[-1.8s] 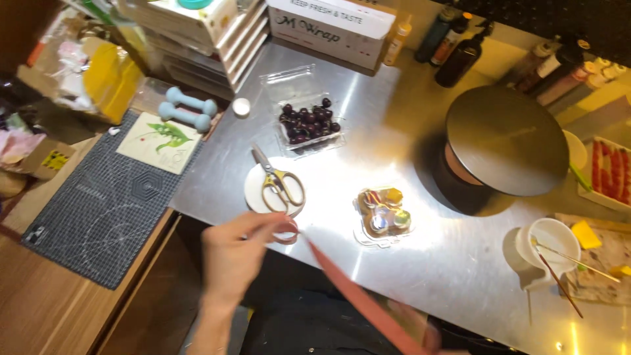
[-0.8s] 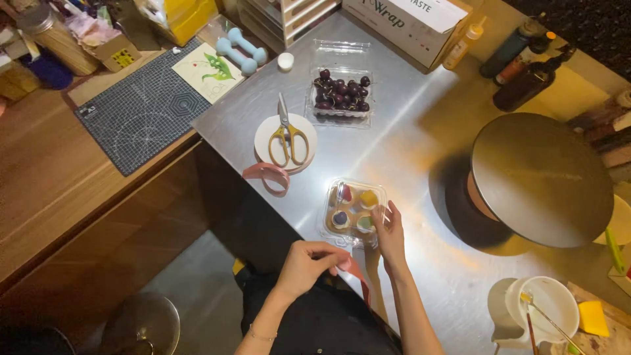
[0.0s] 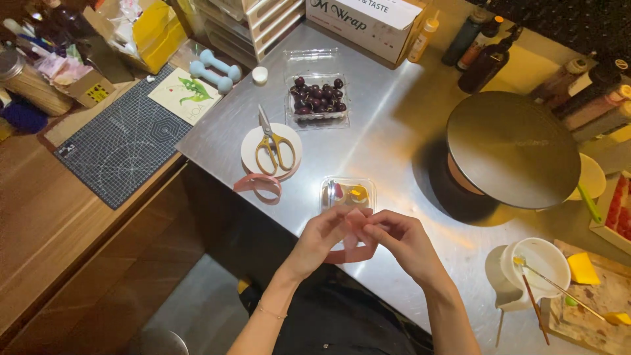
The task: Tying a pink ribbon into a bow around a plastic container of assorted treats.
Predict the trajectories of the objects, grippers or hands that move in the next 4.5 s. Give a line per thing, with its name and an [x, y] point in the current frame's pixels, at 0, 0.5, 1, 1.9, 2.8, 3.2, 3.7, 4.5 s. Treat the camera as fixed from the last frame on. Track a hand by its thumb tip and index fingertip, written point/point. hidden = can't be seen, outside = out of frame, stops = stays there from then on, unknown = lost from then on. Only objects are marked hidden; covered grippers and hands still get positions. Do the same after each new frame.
cut length of pink ribbon: [353, 242] [356, 218] [350, 197] [346, 203] [319, 268] [315, 268] [312, 264] [306, 267]
clear plastic container of fruit-topped treats: [348, 202] [348, 202] [348, 202] [348, 202] [311, 271] [305, 273] [301, 269] [298, 269]
left hand: [341, 219]/[358, 207] [332, 222]/[334, 219] [311, 195]/[309, 196] [315, 203]/[317, 205] [289, 253]/[292, 253] [285, 251]/[292, 252] [283, 249]/[291, 251] [294, 269]/[306, 270]
right hand: [371, 229]/[364, 227] [396, 223]/[393, 227] [391, 203]/[387, 207] [379, 210]/[377, 211] [347, 288]/[344, 287] [335, 288]/[331, 281] [333, 289]/[329, 282] [328, 288]/[322, 279]

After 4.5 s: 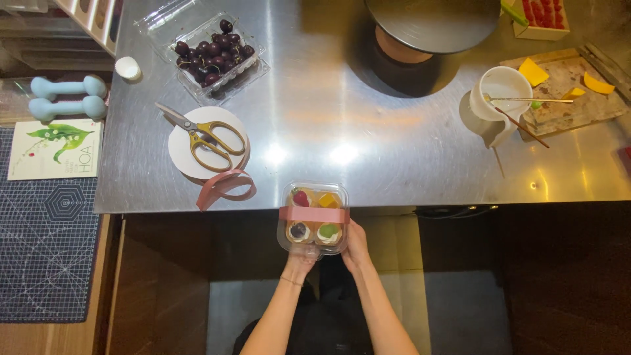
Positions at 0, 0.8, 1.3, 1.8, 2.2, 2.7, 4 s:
cut length of pink ribbon: [314, 214] [316, 214] [319, 212] [317, 214] [318, 213] [318, 214] [335, 235]
clear plastic container of fruit-topped treats: [314, 218] [316, 219] [320, 216] [319, 217] [319, 218] [318, 219] [336, 242]
left hand: [304, 224]/[313, 217] [310, 226]/[299, 209] [316, 227]/[307, 210] [316, 230]/[309, 215] [308, 223]/[308, 217] [328, 261]/[326, 242] [332, 262]/[341, 262]
right hand: [345, 216]/[335, 213] [327, 216]/[317, 219] [325, 220]/[325, 212] [326, 233]/[330, 222] [332, 225]/[338, 219] [334, 222]/[336, 219] [346, 183]/[333, 184]

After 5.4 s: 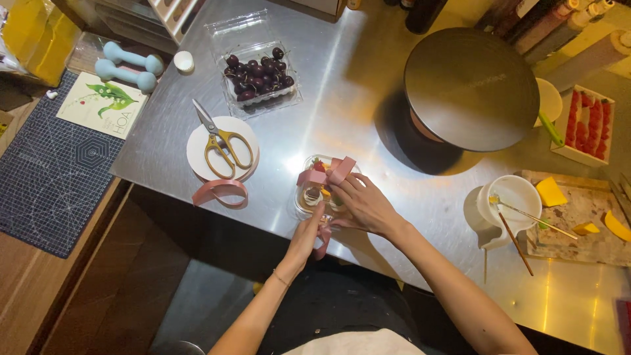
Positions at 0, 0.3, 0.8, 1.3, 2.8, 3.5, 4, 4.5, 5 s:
cut length of pink ribbon: [321, 178] [319, 183] [316, 194] [317, 200] [327, 190] [325, 189] [328, 183] [323, 187] [318, 185]
clear plastic container of fruit-topped treats: [324, 189] [322, 206] stops
left hand: [320, 207]/[324, 240] [320, 237]/[321, 241] [325, 247]/[328, 245] [339, 266]/[343, 258] [319, 232]/[337, 230] [314, 237]/[328, 239] [332, 210]/[316, 189] [327, 214]/[327, 198] [321, 205]/[322, 195]
right hand: [332, 226]/[333, 185] [334, 227]/[332, 186] [333, 228]/[321, 192] [332, 227]/[320, 188] [333, 204]/[325, 192] [331, 201]/[326, 191] [333, 199]/[327, 188] [335, 183]/[327, 171] [330, 193]/[319, 181]

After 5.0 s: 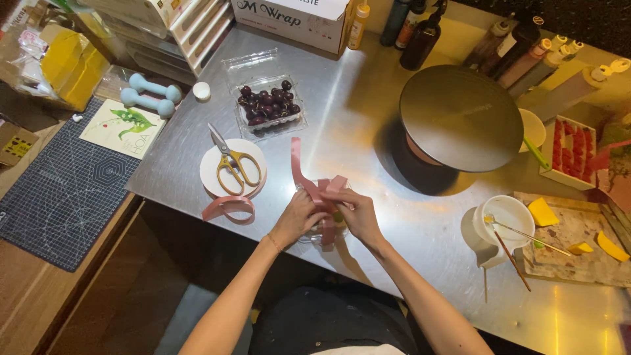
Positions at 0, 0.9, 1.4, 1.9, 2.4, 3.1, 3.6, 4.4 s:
left hand: [325, 217]/[325, 208] [326, 199]/[321, 192] [317, 188]/[308, 192] [313, 189]/[306, 191] [314, 189]/[307, 198] [313, 188]/[315, 196] [311, 187]/[317, 182] [315, 188]/[311, 195]
right hand: [333, 206]/[323, 195] [332, 180]/[329, 166] [340, 199]/[341, 183] [334, 205]/[337, 190] [329, 223]/[330, 206] [355, 204]/[355, 194] [332, 230]/[325, 214] [340, 194]/[335, 182]

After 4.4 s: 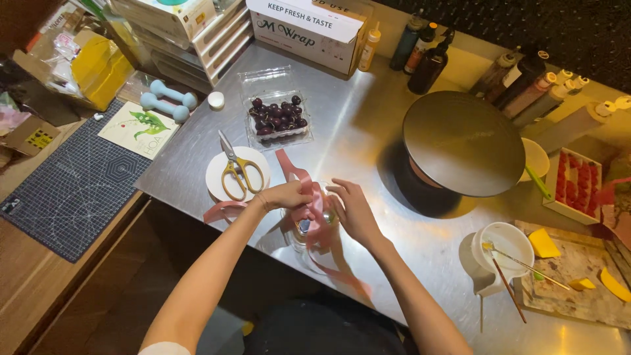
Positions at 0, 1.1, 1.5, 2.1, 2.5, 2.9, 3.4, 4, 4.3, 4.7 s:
cut length of pink ribbon: [314, 209] [316, 192] [318, 187] [319, 189] [326, 204] [332, 208] [328, 214] [327, 201] [324, 198] [325, 195]
left hand: [312, 200]/[308, 207] [314, 189]/[320, 184] [318, 188]/[324, 183] [322, 188]/[323, 185] [329, 202]/[328, 192] [328, 205]/[330, 203] [326, 204]/[330, 202] [316, 195]/[311, 190] [314, 188]/[312, 177] [317, 183]/[318, 178]
right hand: [333, 206]/[329, 195] [323, 199]/[325, 195] [326, 193]/[328, 184] [330, 194]/[332, 181] [349, 186]/[351, 179] [371, 250]/[363, 234] [345, 202]/[330, 220] [349, 196]/[343, 203] [352, 195]/[350, 206] [326, 204]/[328, 196]

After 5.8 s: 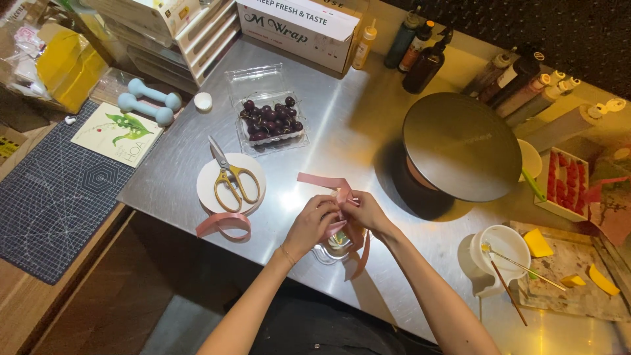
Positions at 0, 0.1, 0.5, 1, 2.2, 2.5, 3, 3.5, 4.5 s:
cut length of pink ribbon: [341, 202] [341, 202] [339, 205] [331, 214] [336, 209] [332, 206] [335, 201] stops
left hand: [332, 214]/[335, 209] [334, 215]/[333, 208] [333, 204]/[331, 199] [334, 205]/[332, 194] [313, 187]/[316, 201] [304, 184]/[309, 194] [328, 183]/[334, 187] [338, 185]/[341, 188] [333, 188]/[336, 182]
right hand: [341, 205]/[339, 206] [341, 205]/[339, 206] [342, 203]/[342, 205] [332, 210]/[342, 216] [371, 215]/[372, 221] [368, 214]/[366, 220] [357, 196]/[349, 198] [352, 181]/[346, 185] [349, 189]/[343, 182]

